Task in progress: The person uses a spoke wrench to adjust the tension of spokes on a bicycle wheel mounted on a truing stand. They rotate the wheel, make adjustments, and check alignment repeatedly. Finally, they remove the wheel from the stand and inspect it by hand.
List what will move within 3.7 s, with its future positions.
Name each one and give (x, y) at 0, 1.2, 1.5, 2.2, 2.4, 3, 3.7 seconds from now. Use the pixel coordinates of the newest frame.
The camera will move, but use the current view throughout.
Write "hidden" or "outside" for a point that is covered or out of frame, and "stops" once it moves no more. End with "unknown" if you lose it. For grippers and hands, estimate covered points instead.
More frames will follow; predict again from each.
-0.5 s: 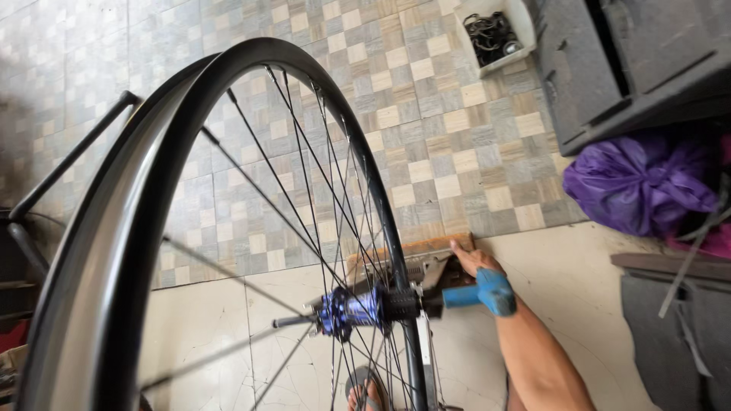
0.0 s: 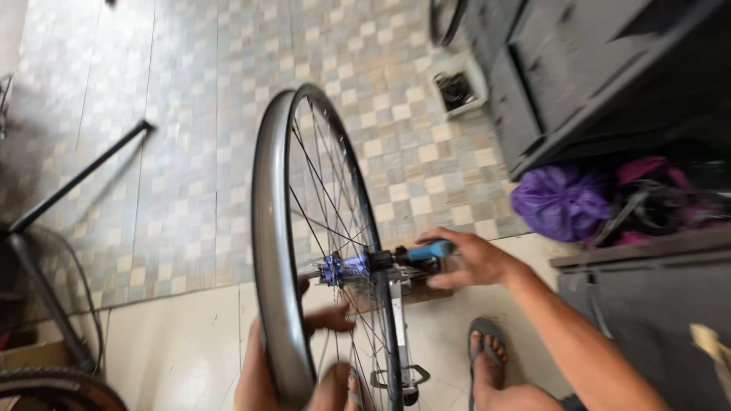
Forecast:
black bicycle wheel with blue hub: (333, 265) hidden hidden outside outside outside hidden

